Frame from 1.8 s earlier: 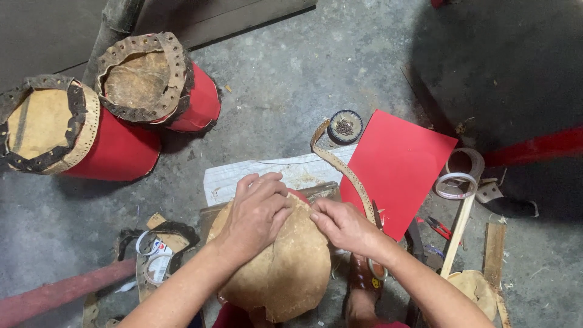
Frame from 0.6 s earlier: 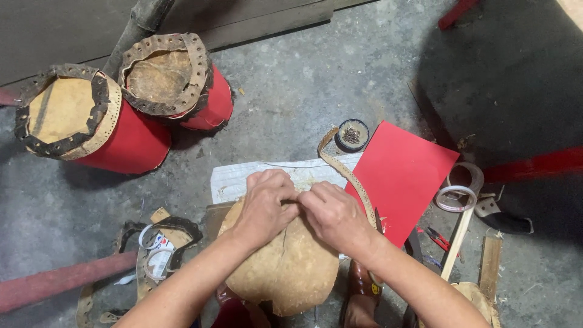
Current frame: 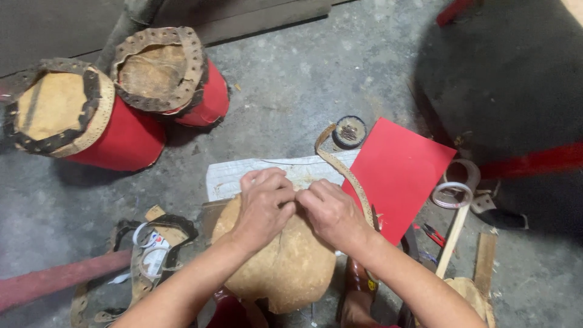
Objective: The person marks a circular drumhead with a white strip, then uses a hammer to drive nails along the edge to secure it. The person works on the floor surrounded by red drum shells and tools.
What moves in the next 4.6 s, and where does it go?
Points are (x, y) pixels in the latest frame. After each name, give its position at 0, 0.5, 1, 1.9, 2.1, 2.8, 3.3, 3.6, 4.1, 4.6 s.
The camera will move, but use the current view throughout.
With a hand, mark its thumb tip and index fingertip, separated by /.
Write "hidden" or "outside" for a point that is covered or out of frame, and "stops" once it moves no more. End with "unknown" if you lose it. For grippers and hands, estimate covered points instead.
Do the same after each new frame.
claw hammer: hidden (436, 296) (421, 285) (462, 285) (438, 253) (346, 217) (340, 216) (353, 213) (341, 217) (342, 217)
red drum with untrimmed tan hide drumhead: (275, 254) (274, 245) (272, 240) (277, 247) stops
left hand: (298, 202)/(298, 205) (298, 197)/(299, 201) (294, 192)/(290, 197) (306, 199)/(303, 200) (307, 200)/(299, 204) (302, 198)/(299, 204) (291, 190)/(291, 208) (304, 200)/(305, 200) (299, 199)/(298, 204) (300, 197)/(301, 203)
right hand: (304, 200)/(303, 205) (453, 276)/(452, 267) (413, 304)/(402, 300) (449, 298)/(446, 298) (432, 275)/(434, 241) (352, 241)/(350, 207) (343, 239)/(346, 212) (357, 238)/(361, 200) (344, 241)/(348, 207) (348, 242)/(349, 204)

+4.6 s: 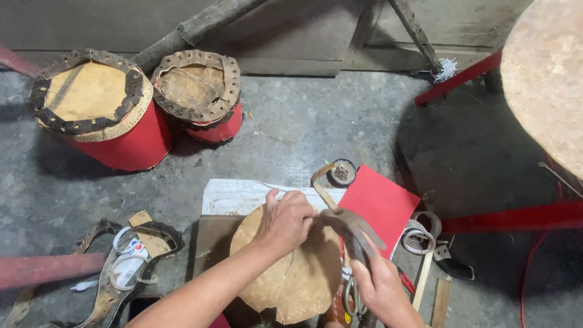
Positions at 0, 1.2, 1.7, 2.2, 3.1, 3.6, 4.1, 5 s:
claw hammer: (354, 239) (371, 236) (357, 233) (361, 236) (361, 239) (351, 232) (366, 237) (350, 238)
left hand: (315, 218)/(315, 223) (308, 216)/(314, 209) (307, 218)/(312, 209) (304, 214)/(313, 210) (304, 220)/(312, 211) (309, 215)/(312, 210) (305, 218)/(305, 209) (300, 220)/(301, 207)
right hand: (356, 262)/(356, 230) (370, 263)/(368, 236) (356, 255)/(358, 227) (361, 259)/(356, 233) (360, 265)/(361, 234) (353, 254)/(352, 223) (364, 262)/(360, 245) (351, 262)/(346, 240)

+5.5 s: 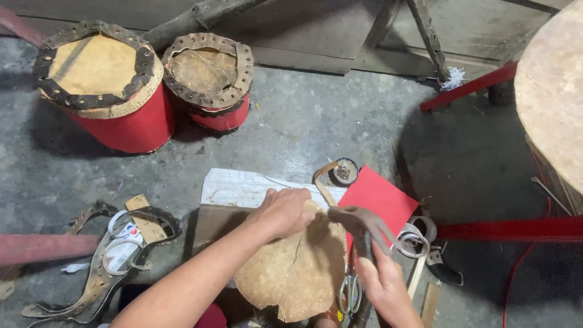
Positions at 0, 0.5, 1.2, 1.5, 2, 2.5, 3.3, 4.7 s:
claw hammer: (363, 235) (379, 238) (365, 239) (353, 236) (371, 237) (371, 233) (374, 231) (343, 232)
right hand: (362, 259)/(357, 253) (379, 267)/(378, 236) (362, 266)/(356, 253) (353, 258)/(351, 231) (368, 265)/(370, 237) (366, 262)/(365, 237) (370, 261)/(371, 227) (346, 257)/(344, 230)

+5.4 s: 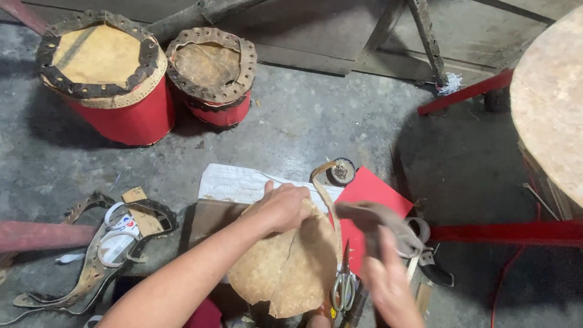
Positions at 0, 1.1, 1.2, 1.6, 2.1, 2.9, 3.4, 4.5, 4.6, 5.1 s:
claw hammer: (375, 232) (360, 230) (369, 236) (366, 245) (351, 235) (356, 238) (335, 231) (380, 246) (368, 243) (349, 241)
left hand: (301, 207)/(307, 206) (296, 202)/(303, 207) (292, 202)/(303, 206) (293, 203)/(302, 206) (292, 202)/(300, 209) (292, 206)/(306, 203) (293, 202)/(305, 206) (294, 207)/(301, 181) (286, 203)/(285, 186) (286, 210)/(286, 197)
right hand: (372, 260)/(375, 226) (357, 259)/(353, 237) (365, 263)/(365, 228) (357, 271)/(372, 240) (346, 260)/(335, 218) (352, 267)/(348, 254) (336, 253)/(336, 235) (377, 271)/(391, 248) (360, 268)/(358, 239) (346, 264)/(341, 236)

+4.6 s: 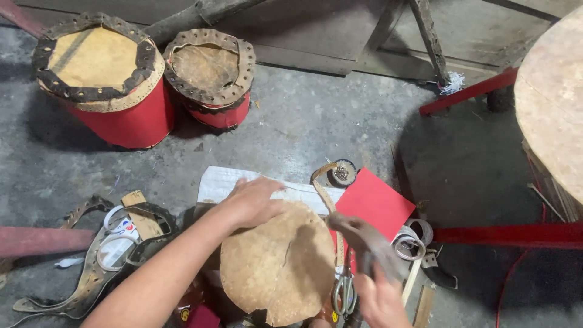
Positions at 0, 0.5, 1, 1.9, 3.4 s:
claw hammer: (368, 246) (350, 244) (339, 234) (336, 231) (378, 253)
left hand: (285, 205)/(284, 188) (285, 212)/(285, 200) (282, 209)/(283, 197) (281, 212)/(283, 201) (310, 221)/(322, 200)
right hand: (360, 272)/(358, 242) (346, 267)/(341, 239) (340, 258)/(340, 227) (337, 256)/(341, 224) (376, 276)/(381, 250)

